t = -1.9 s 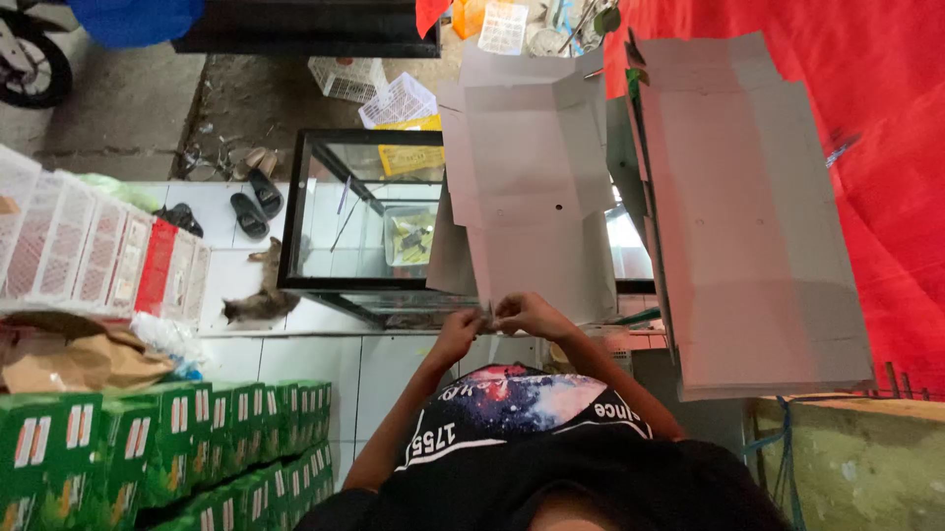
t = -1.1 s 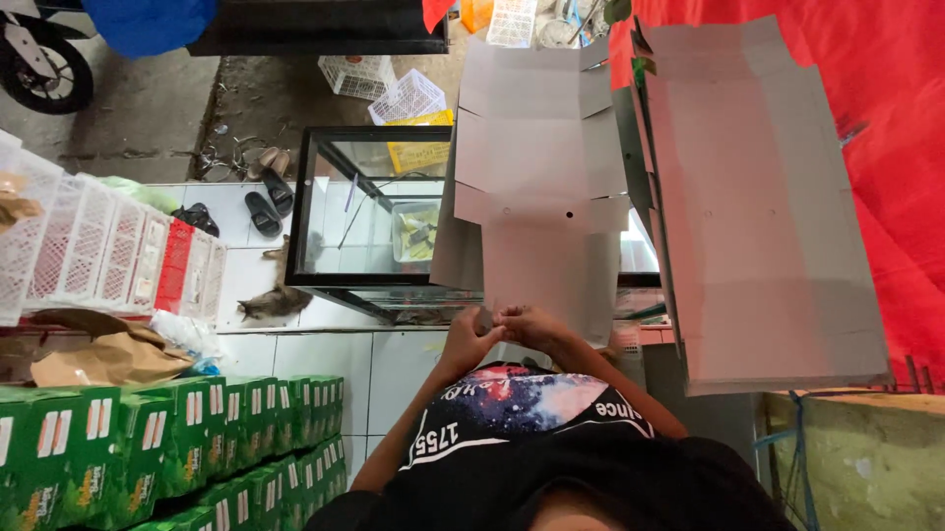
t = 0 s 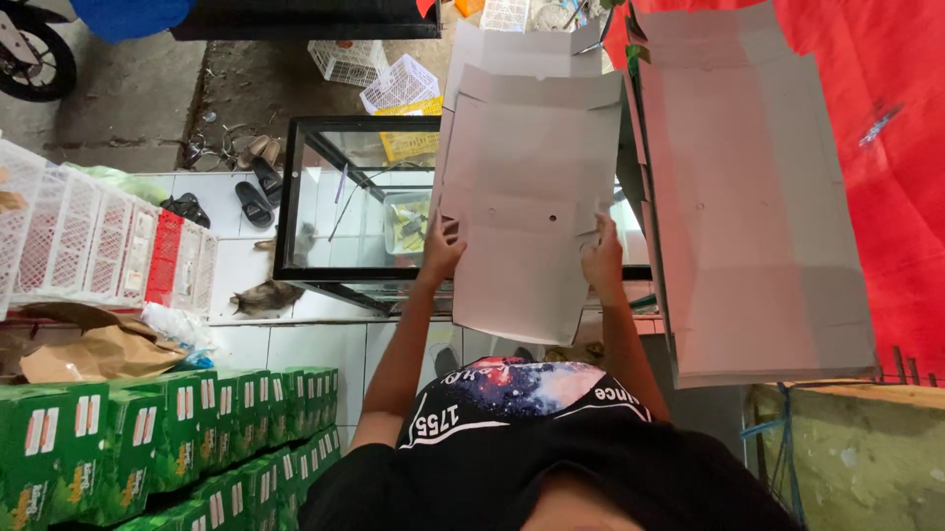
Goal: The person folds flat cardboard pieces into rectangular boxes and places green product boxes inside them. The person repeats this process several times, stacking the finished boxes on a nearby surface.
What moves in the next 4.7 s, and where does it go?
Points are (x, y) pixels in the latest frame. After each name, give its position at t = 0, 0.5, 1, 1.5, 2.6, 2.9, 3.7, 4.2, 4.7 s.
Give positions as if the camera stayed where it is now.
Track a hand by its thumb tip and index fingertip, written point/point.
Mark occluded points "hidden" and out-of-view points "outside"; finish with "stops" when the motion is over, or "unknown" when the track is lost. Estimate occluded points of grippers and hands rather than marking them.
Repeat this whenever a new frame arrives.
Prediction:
green Kaluna Bakery cardboard box: (527, 204) (525, 208) (508, 194) (507, 198) (512, 206) (531, 207) (515, 243) (507, 254) (498, 210)
left hand: (465, 238)/(443, 208) (454, 239)/(437, 224) (442, 273)/(440, 258) (468, 252)/(460, 232) (455, 226)/(469, 235) (459, 258)/(468, 248) (477, 247)/(476, 236) (405, 234)/(407, 225) (534, 228)/(528, 225)
right hand: (593, 246)/(599, 211) (568, 233)/(581, 214) (578, 231)/(573, 194) (553, 241)/(555, 220) (564, 215)/(556, 221) (586, 258)/(578, 252) (574, 234)/(577, 218) (566, 240)/(566, 236) (564, 246)/(555, 245)

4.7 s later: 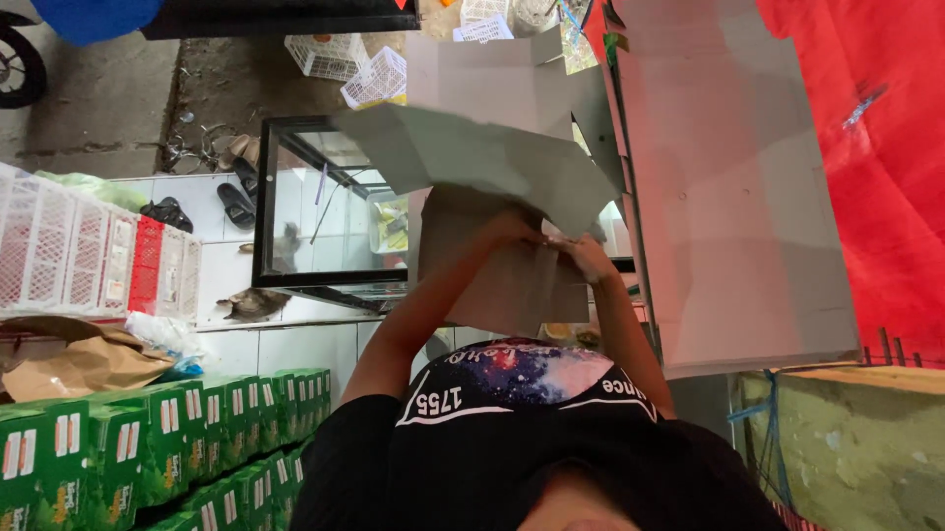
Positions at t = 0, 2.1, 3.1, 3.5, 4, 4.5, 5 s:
green Kaluna Bakery cardboard box: (490, 207) (498, 188) (516, 183) (528, 190) (529, 205) (472, 250) (458, 243)
left hand: (526, 225)/(521, 222) (444, 243)/(437, 236) (453, 220)/(442, 230) (458, 227)/(453, 231) (451, 233)/(447, 231) (456, 268)/(461, 253) (461, 276)/(459, 277)
right hand: (558, 242)/(548, 240) (462, 236)/(454, 231) (455, 254)/(453, 242) (473, 253)/(473, 236) (638, 181)/(694, 156) (533, 262)/(532, 254) (540, 251)/(545, 251)

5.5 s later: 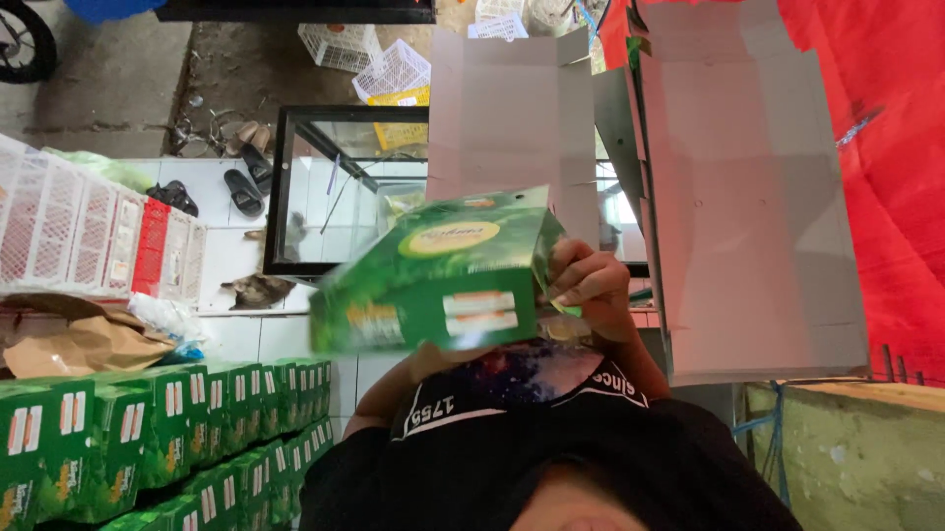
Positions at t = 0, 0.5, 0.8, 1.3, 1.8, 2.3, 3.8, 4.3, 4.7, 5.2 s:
green Kaluna Bakery cardboard box: (443, 273) (461, 265) (451, 263) (490, 220) (551, 234) (582, 254) (524, 241) (512, 233) (512, 215) (463, 187)
left hand: (506, 303)/(513, 284) (513, 302)/(514, 283) (513, 298)/(512, 280) (426, 229)/(414, 214) (472, 254)/(491, 238) (495, 266)/(508, 264) (445, 230)/(456, 198) (438, 238)/(420, 216) (466, 229)/(451, 212) (401, 234)/(402, 218)
right hand: (562, 300)/(564, 301) (571, 340)/(567, 322) (531, 328)/(562, 310) (607, 210)/(619, 202) (575, 254)/(585, 246) (537, 277)/(549, 259) (592, 233)/(582, 217) (558, 233)/(567, 218) (550, 219)/(574, 194) (524, 217)/(532, 202)

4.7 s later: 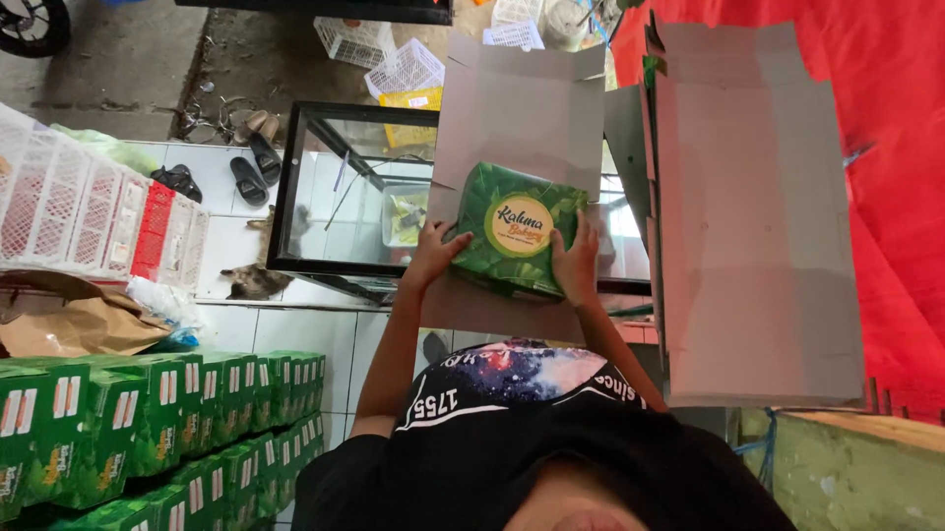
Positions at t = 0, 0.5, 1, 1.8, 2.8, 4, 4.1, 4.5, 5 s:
green Kaluna Bakery cardboard box: (517, 229) (469, 196) (334, 172) stops
green Kaluna Bakery cardboard box: (520, 136) (520, 136) (520, 136) (548, 189) (605, 186) (595, 184) (597, 185) (579, 185) (568, 181)
left hand: (468, 237)/(454, 217) (403, 237)/(405, 221) (282, 209)/(280, 201) (447, 270)/(419, 252) (478, 268)/(483, 259) (504, 287)/(510, 263) (509, 301)/(519, 279) (465, 276)/(458, 274) (526, 302)/(519, 280)
right hand: (553, 233)/(579, 210) (528, 228)/(536, 213) (567, 253)/(614, 233) (566, 272)/(600, 249) (587, 273)/(602, 258) (613, 306)/(608, 301) (606, 308)/(605, 296) (559, 290)/(573, 298) (561, 280)/(566, 286)

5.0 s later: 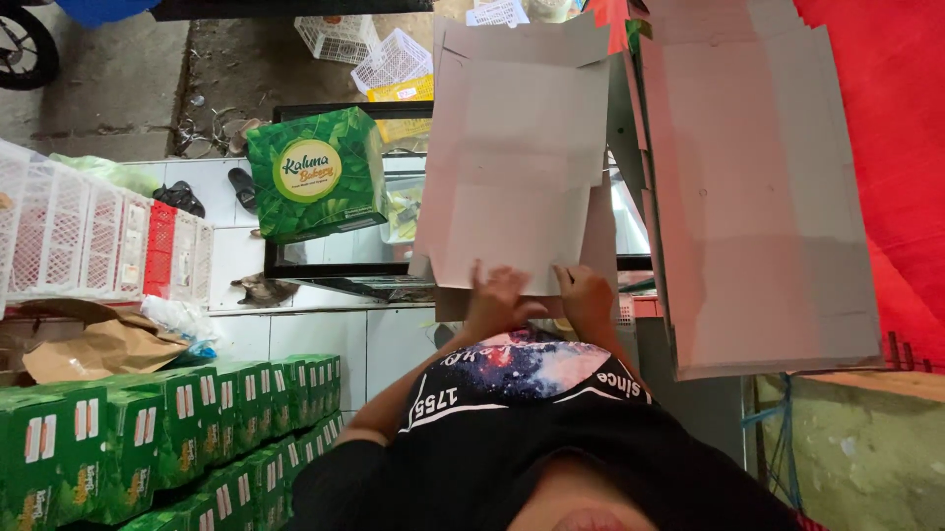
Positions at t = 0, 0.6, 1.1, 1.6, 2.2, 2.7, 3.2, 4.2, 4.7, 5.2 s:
green Kaluna Bakery cardboard box: (515, 165) (520, 149) (511, 158) (523, 154) (528, 162) (547, 165) (556, 176) (554, 165) (558, 170) (555, 164)
left hand: (525, 293)/(515, 271) (549, 282)/(556, 256) (538, 298)/(538, 278) (540, 304)/(559, 266) (507, 285)/(517, 265) (491, 280)/(488, 288) (493, 291)/(496, 293) (497, 282)/(499, 287) (515, 296)/(505, 291) (497, 291)/(494, 285)
right hand: (559, 268)/(565, 274) (579, 264)/(579, 258) (549, 254)/(549, 250) (568, 274)/(580, 255) (578, 281)/(583, 263) (495, 291)/(498, 281) (508, 294)/(505, 290) (513, 287)/(516, 289) (514, 290)/(514, 294) (513, 299)/(506, 294)

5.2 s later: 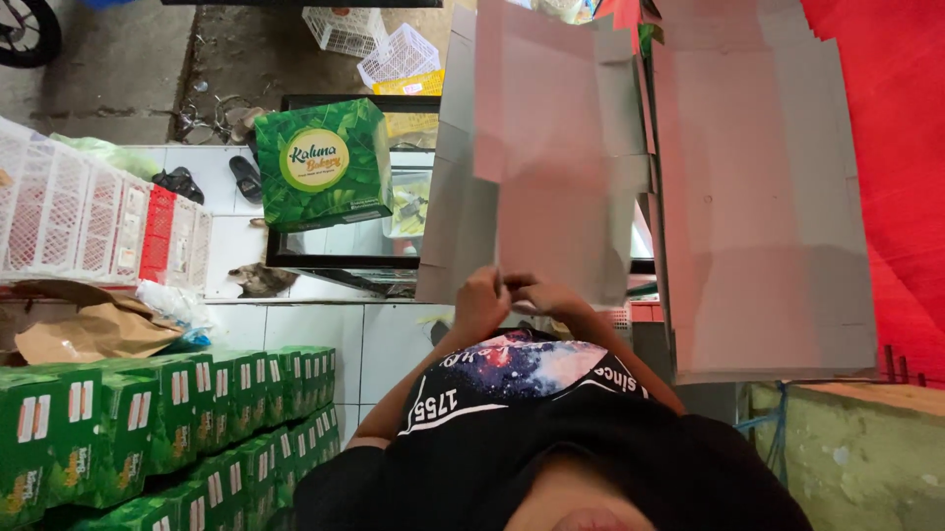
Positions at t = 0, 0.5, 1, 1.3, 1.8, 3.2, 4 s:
green Kaluna Bakery cardboard box: (561, 162) (527, 174) (525, 184) (528, 183) (515, 245) (529, 218) (509, 234)
left hand: (500, 289)/(497, 283) (463, 225)/(445, 205) (476, 189)/(473, 199) (456, 209)/(460, 206) (458, 226)/(456, 215) (561, 222)/(566, 225) (559, 236)/(561, 230)
right hand: (515, 297)/(507, 292) (579, 231)/(606, 202) (578, 199)/(569, 190) (595, 227)/(588, 224) (586, 235)/(590, 220) (581, 231)/(568, 231) (570, 229)/(567, 222)

